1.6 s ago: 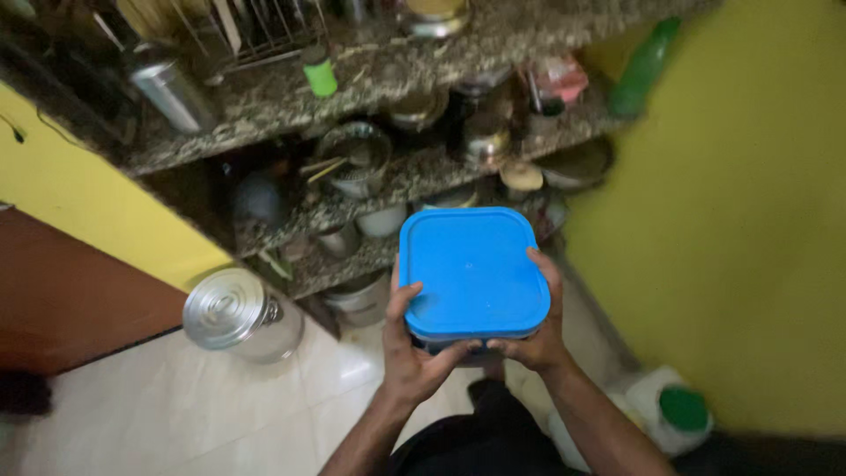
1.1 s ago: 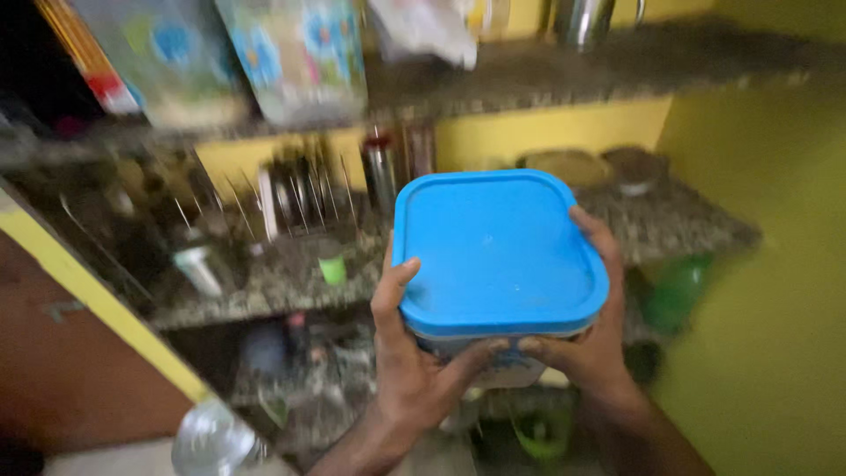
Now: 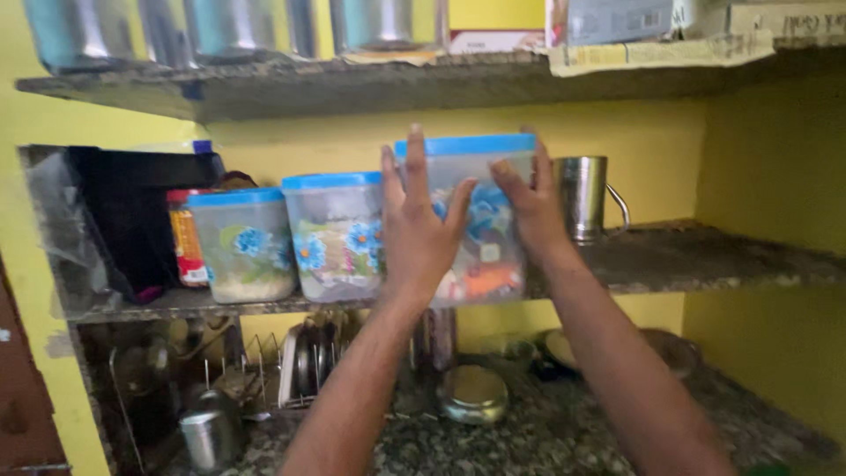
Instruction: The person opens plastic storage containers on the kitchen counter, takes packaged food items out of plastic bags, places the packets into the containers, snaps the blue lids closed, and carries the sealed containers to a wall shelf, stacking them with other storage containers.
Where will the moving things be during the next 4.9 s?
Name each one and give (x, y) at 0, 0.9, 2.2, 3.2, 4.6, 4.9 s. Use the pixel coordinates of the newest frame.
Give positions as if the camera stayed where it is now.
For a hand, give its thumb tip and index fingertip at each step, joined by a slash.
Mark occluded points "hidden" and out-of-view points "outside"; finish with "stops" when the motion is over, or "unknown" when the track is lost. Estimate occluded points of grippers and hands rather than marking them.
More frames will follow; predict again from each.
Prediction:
left hand: (475, 184)/(410, 125) (461, 309)/(442, 257) unknown
right hand: (498, 164)/(518, 131) (457, 261)/(510, 205) unknown

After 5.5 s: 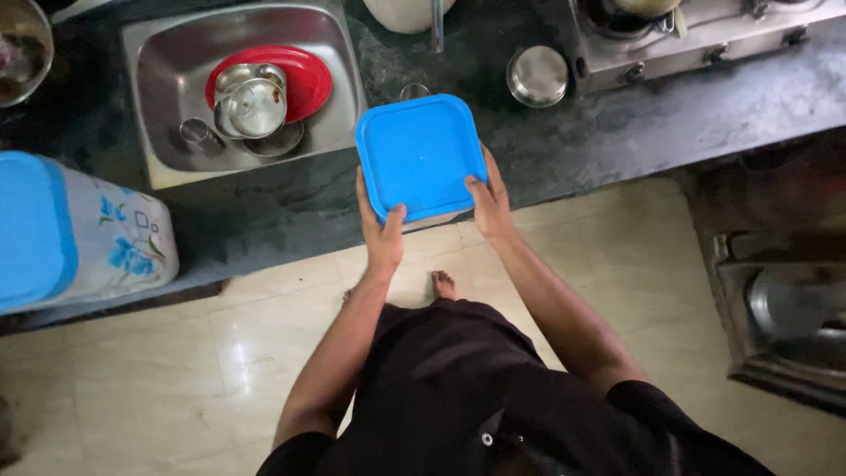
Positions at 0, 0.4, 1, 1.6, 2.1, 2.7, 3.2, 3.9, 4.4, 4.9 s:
translucent floral plastic container: (423, 169) (421, 173) (424, 167) (426, 163) (401, 165) (427, 158) (423, 155) (423, 155) (423, 155) (427, 149)
square blue plastic lid: (420, 157) (423, 158) (426, 157) (428, 155) (433, 115) (551, 118) (547, 157) (529, 164) stops
left hand: (400, 205)/(361, 167) (364, 217)/(363, 178) (361, 217)/(371, 181) (373, 217)/(367, 183) (377, 211)/(367, 179) (389, 198)/(372, 160) (544, 220)/(544, 187) (532, 211)/(520, 177) (463, 189)/(459, 165) (428, 191)/(425, 171)
right hand: (469, 177)/(477, 143) (400, 232)/(405, 206) (387, 223)/(397, 211) (391, 218)/(408, 210) (394, 178)/(415, 166) (621, 160)/(607, 143) (593, 178)/(579, 170) (550, 190)/(576, 171) (479, 180)/(482, 174) (419, 186)/(419, 184)

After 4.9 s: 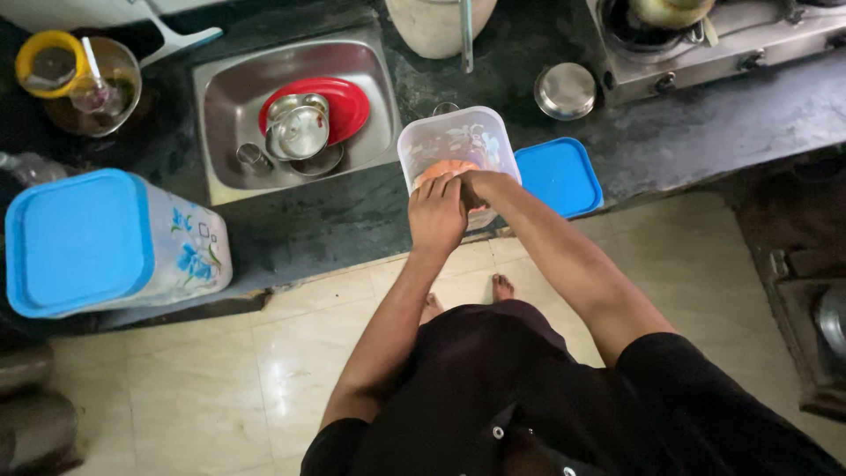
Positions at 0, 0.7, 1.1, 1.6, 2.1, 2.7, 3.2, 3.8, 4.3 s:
plastic bag of orange lentils: (447, 178) (468, 192) (484, 183) (535, 176) (605, 177) (572, 181) (562, 179) stops
left hand: (459, 199)/(456, 180) (459, 195)/(438, 154) (480, 167)/(471, 148) (524, 158)/(527, 144) (628, 154)/(636, 140) (579, 170)/(588, 156) (555, 200)/(561, 157) (565, 207)/(557, 154) (564, 211)/(557, 161)
right hand: (450, 200)/(450, 198) (463, 172)/(465, 168) (486, 147)/(484, 142) (564, 139)/(568, 110) (614, 155)/(605, 149) (587, 169)/(583, 164) (563, 212)/(565, 171) (572, 203)/(574, 164) (571, 201)/(572, 160)

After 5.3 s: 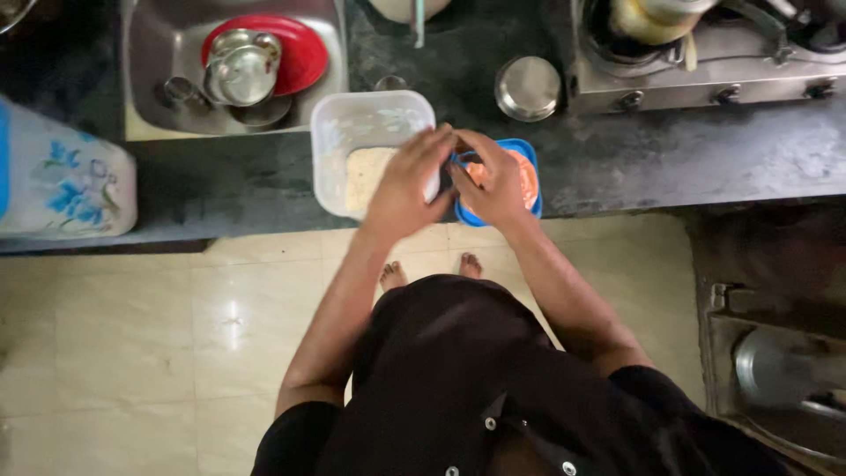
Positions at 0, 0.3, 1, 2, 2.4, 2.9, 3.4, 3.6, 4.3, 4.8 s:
translucent floral plastic container: (371, 155) (378, 157) (382, 176) (384, 174) (403, 169) (387, 154) (396, 159) stops
left hand: (449, 191)/(450, 139) (378, 169)/(364, 138) (322, 200)/(306, 144) (334, 198)/(330, 144) (347, 188)/(341, 131) (341, 171)/(342, 126) (489, 222)/(498, 210) (515, 198)/(520, 183) (401, 194)/(349, 163) (344, 194)/(343, 137)
right hand: (452, 171)/(455, 134) (399, 165)/(400, 136) (433, 188)/(416, 151) (456, 193)/(444, 153) (464, 183)/(454, 142) (447, 169)/(436, 135) (510, 196)/(518, 185) (519, 206)/(530, 186) (474, 182)/(480, 142) (442, 201)/(456, 176)

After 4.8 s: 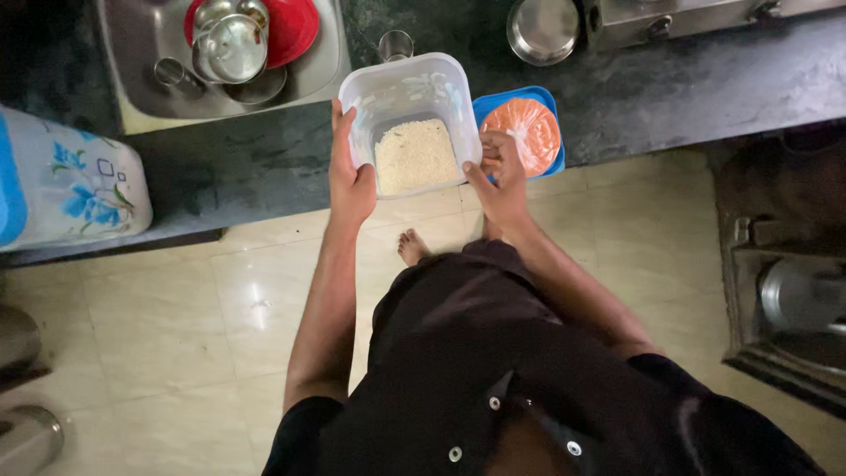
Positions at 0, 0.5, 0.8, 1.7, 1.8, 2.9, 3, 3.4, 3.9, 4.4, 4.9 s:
square blue plastic lid: (518, 134) (518, 134) (518, 134) (518, 134) (518, 134) (518, 134) (518, 134) (522, 129) (562, 103) (504, 95) (408, 136)
plastic bag of orange lentils: (522, 136) (518, 139) (517, 134) (546, 102) (514, 103) (412, 149) (412, 149) (412, 149) (412, 149) hidden hidden
left hand: (363, 169)/(356, 107) (500, 220)/(511, 206) (511, 161)/(528, 130) (539, 98)/(547, 69) (506, 89)/(508, 65) (489, 141)/(482, 107) (525, 137)/(513, 95) (527, 163)/(486, 129) (548, 105)/(511, 93) (464, 124)/(464, 85) (356, 161)/(365, 123)
right hand: (467, 165)/(480, 136) (519, 159)/(528, 147) (533, 160)/(546, 135) (563, 104)/(568, 100) (534, 96)/(542, 91) (483, 106)/(488, 92) (513, 108)/(516, 98) (552, 137)/(561, 124) (626, 86)/(594, 93) (565, 129)/(572, 73) (466, 140)/(460, 124)

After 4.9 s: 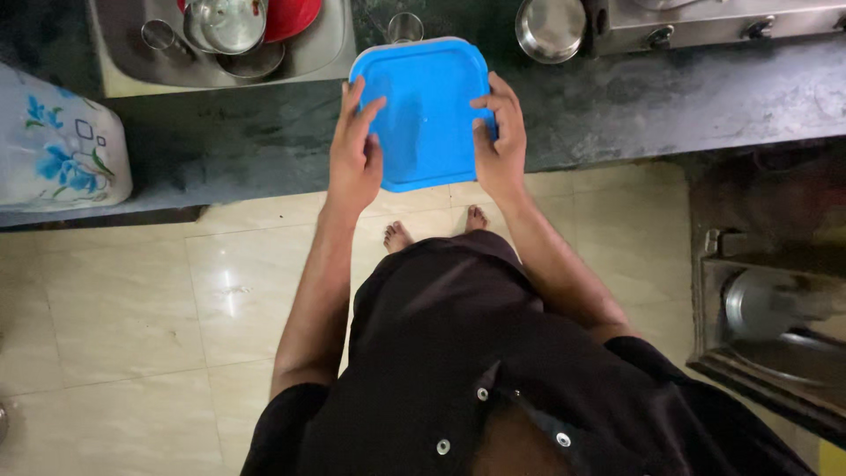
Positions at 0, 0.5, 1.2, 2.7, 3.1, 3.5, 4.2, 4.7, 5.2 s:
translucent floral plastic container: (422, 119) (424, 118) (428, 114) (421, 116) (420, 118) (423, 115) (357, 192) (142, 374) outside
square blue plastic lid: (423, 115) (417, 105) (431, 94) (435, 102) (436, 98) (449, 95) (312, 203) outside outside
left hand: (367, 138)/(382, 98) (364, 75)/(363, 53) (362, 56)/(359, 62) (376, 76)/(355, 62) (374, 126)/(362, 139) (402, 151)/(355, 120) (358, 250)/(312, 235) (174, 427)/(109, 468) outside
right hand: (480, 125)/(476, 107) (464, 75)/(478, 59) (461, 41)/(466, 37) (451, 21)/(462, 35) (465, 97)/(486, 65) (462, 150)/(483, 82) (406, 209)/(409, 153) (200, 377)/(146, 335) (22, 444)/outside

